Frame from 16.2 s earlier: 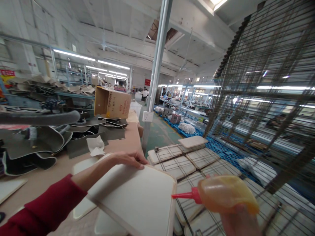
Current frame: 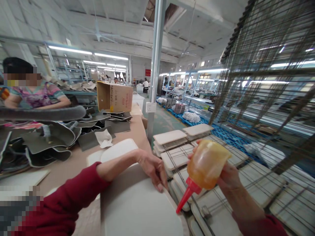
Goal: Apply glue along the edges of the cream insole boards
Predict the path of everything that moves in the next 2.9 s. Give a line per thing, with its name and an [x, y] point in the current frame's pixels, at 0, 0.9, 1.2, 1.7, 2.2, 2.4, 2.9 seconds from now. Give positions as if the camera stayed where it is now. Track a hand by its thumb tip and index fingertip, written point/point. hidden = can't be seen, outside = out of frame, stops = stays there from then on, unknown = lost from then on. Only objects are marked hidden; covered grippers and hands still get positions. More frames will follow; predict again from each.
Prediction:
yellow glue bottle with red nozzle: [206, 167] [217, 171] [216, 170] [219, 173] [222, 174] [223, 178] [222, 181]
cream rounded insole board: [137, 208] [145, 216] [142, 210] [136, 207] [134, 205] [132, 206] [130, 207]
right hand: [221, 161]/[201, 143] [236, 167]/[210, 148] [231, 167]/[212, 149] [227, 176]/[221, 162] [231, 178]/[228, 164] [235, 182]/[228, 166] [234, 187]/[224, 166]

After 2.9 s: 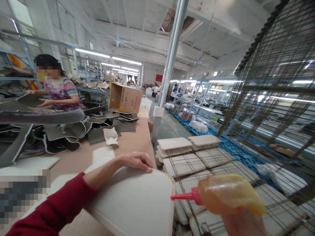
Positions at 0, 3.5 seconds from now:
left hand: [153, 172]/[143, 176] [140, 161]/[137, 164]

